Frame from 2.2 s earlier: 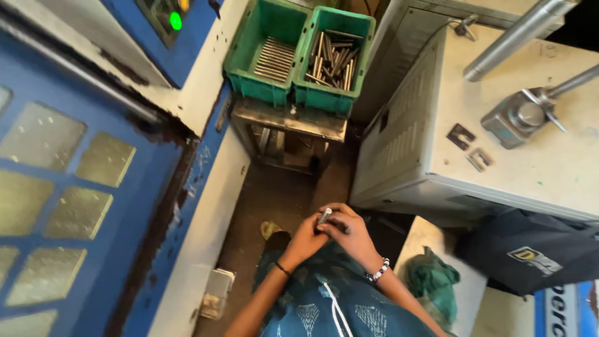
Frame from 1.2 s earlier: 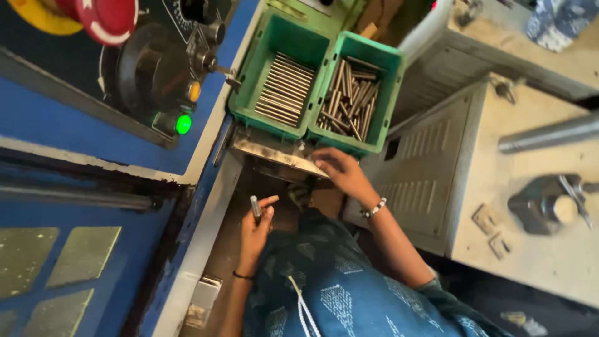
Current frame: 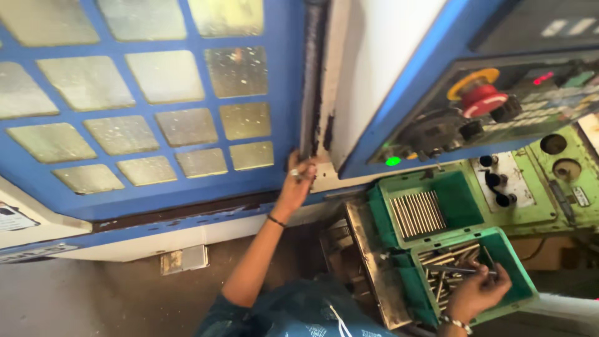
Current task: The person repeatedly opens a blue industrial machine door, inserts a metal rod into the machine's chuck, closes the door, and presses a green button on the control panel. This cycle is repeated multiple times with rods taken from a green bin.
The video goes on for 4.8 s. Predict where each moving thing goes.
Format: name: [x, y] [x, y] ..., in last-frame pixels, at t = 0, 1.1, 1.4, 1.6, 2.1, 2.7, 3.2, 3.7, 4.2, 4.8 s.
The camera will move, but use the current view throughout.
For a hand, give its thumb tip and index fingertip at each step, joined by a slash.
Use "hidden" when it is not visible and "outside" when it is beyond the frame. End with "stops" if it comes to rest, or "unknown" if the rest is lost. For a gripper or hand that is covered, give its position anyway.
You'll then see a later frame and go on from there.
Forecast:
machined steel rod: [297, 175] [311, 181] [309, 185] [310, 185] [311, 187] [313, 181] stops
dark unmachined steel rod: [459, 271] [256, 196] [252, 203] [253, 208] [251, 203] [265, 193] [271, 196] [268, 198] [270, 202] [271, 210]
left hand: [315, 167]/[320, 157] [321, 174]/[318, 174] stops
right hand: [482, 267]/[492, 266] [262, 179]/[256, 175] [258, 184]/[254, 185] [258, 193]/[252, 194] [255, 182]/[249, 185] [260, 178]/[253, 186] [262, 177]/[250, 186] [259, 180]/[250, 187] [258, 185]/[262, 193] [253, 194]/[247, 196]

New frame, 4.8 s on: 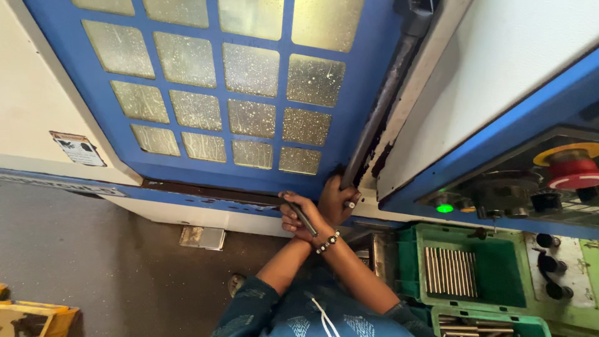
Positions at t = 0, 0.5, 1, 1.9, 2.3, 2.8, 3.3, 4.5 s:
machined steel rod: [353, 202] [352, 202] [355, 206] [271, 197] [200, 187] [186, 183] [188, 186] [179, 157]
dark unmachined steel rod: [300, 217] [300, 220] [292, 207] [184, 204] [224, 157] hidden hidden hidden
blue sliding machine door with windows: [220, 75] [220, 75] [230, 75] [149, 69] [145, 73] [116, 69] [99, 67] [77, 57]
left hand: [359, 195]/[355, 192] [357, 196]/[355, 193] [357, 209]/[360, 200] [274, 199]/[277, 191] [209, 184]/[209, 177] [206, 174]/[202, 171] [207, 180]/[208, 175] [192, 146]/[189, 140]
right hand: [288, 196]/[282, 196] [290, 200]/[285, 196] [289, 179]/[284, 178] [182, 175]/[175, 181] [221, 149]/[225, 168] [231, 118]/[223, 122] [255, 108]/[236, 108] [226, 120]/[238, 111]

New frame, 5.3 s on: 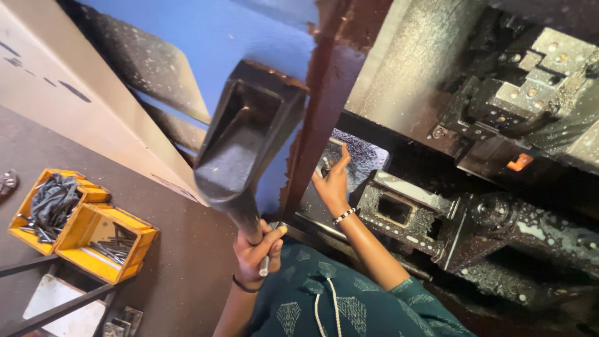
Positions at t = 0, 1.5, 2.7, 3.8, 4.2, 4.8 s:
machined steel rod: [267, 257] [250, 231] [426, 304] outside outside outside
machined steel rod: [325, 167] hidden outside outside outside outside
blue sliding machine door with windows: [197, 94] [209, 161] [343, 289] [392, 328] hidden hidden
left hand: [280, 234]/[281, 226] [268, 228]/[269, 223] [450, 314]/[437, 292] outside outside outside
right hand: [310, 165]/[348, 143] outside outside outside outside outside

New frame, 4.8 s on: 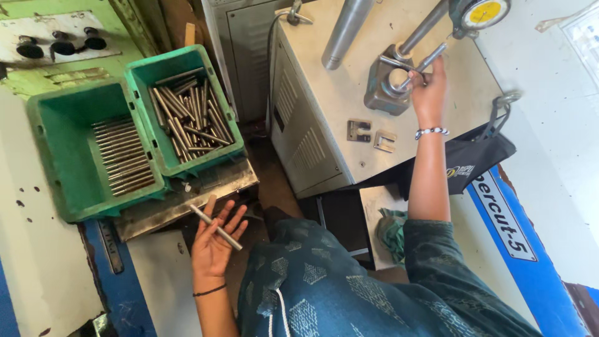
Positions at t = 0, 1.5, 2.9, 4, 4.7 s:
machined steel rod: [215, 227] [225, 216] [226, 223] [224, 234] [205, 248]
machined steel rod: [421, 66] [420, 63] [420, 63] [212, 207] [208, 187]
left hand: [215, 222]/[214, 197] [226, 210]/[224, 188] [224, 216]/[224, 199] [220, 224]/[206, 199] [197, 238]/[181, 228]
right hand: [413, 73]/[430, 50] [405, 73]/[416, 57] [407, 77]/[415, 64] [227, 223]/[223, 222] [214, 197]/[217, 183]

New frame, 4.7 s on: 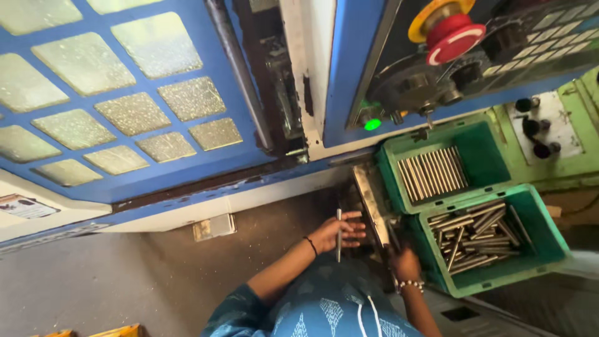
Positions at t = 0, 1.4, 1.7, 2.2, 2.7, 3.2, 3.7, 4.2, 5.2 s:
machined steel rod: [339, 235] [358, 248] [355, 247] [336, 250] [342, 270] [372, 267] [373, 249] [379, 250] outside
machined steel rod: [393, 239] [393, 238] [386, 240] [365, 274] [365, 296] [396, 293] [417, 311] [395, 326] outside
small metal snap gauge: hidden hidden hidden [360, 251] [368, 279] [396, 280] [386, 249] hidden hidden
left hand: [351, 231]/[359, 214] [380, 244]/[376, 246] [377, 244]/[373, 245] [357, 244]/[359, 247] [367, 269]/[375, 277] [396, 272]/[399, 275] [393, 246]/[391, 243] [395, 248]/[397, 249] outside
right hand: [383, 244]/[396, 247] [381, 245]/[390, 247] [371, 247]/[380, 245] [362, 287]/[367, 280] [361, 307]/[368, 301] [390, 293]/[393, 286] [416, 302]/[410, 305] [404, 315]/[397, 311] outside

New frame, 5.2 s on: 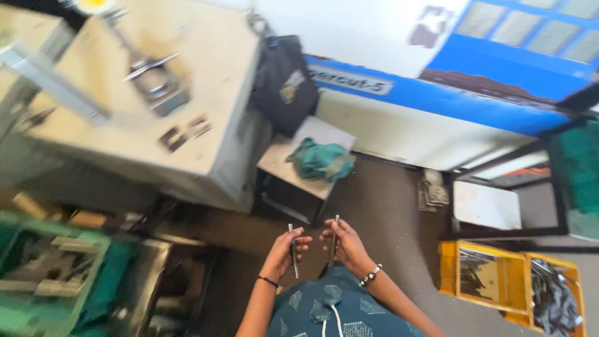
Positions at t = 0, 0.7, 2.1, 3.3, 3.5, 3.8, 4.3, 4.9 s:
machined steel rod: [294, 251] [445, 229] outside hidden hidden hidden hidden hidden
machined steel rod: [334, 241] [449, 225] outside [578, 172] outside outside outside [520, 76]
left hand: [297, 232]/[302, 231] [459, 227]/[455, 206] outside [580, 186]/[580, 170] [580, 179]/[578, 162] outside outside outside
right hand: [335, 223]/[328, 224] [457, 222]/[446, 221] outside [597, 165]/[586, 161] outside outside outside [527, 82]/[523, 79]

